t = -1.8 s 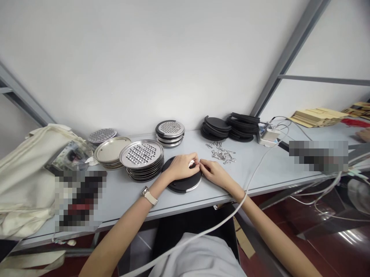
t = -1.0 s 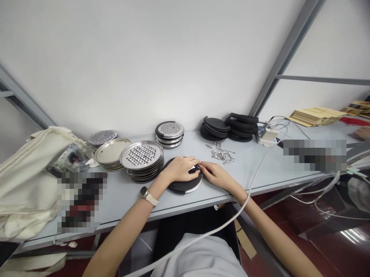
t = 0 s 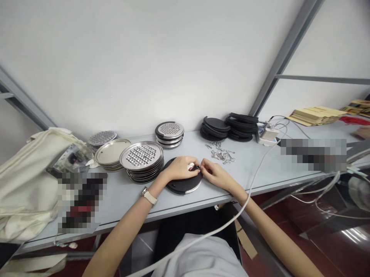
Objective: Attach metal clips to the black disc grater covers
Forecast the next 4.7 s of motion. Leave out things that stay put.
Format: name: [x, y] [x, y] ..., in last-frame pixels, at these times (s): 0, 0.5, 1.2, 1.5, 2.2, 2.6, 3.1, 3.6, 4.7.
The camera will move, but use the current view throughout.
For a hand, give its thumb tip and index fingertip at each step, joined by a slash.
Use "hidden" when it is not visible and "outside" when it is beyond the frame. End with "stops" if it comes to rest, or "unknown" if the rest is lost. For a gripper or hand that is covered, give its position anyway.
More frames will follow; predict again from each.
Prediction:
left hand: [199, 171]/[199, 169] [199, 171]/[199, 169] [199, 171]/[198, 169] [199, 171]/[198, 169] [199, 172]/[199, 170] [198, 170]/[199, 170] [199, 168]/[198, 166] [195, 161]/[195, 162] [199, 162]/[197, 165]

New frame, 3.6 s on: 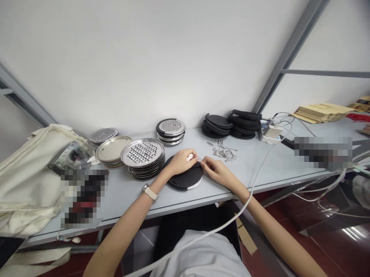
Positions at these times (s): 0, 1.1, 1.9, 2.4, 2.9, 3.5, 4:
left hand: [197, 158]/[197, 160] [200, 160]/[199, 162] [199, 167]/[205, 158] [200, 166]/[204, 159] [200, 166]/[203, 160] stops

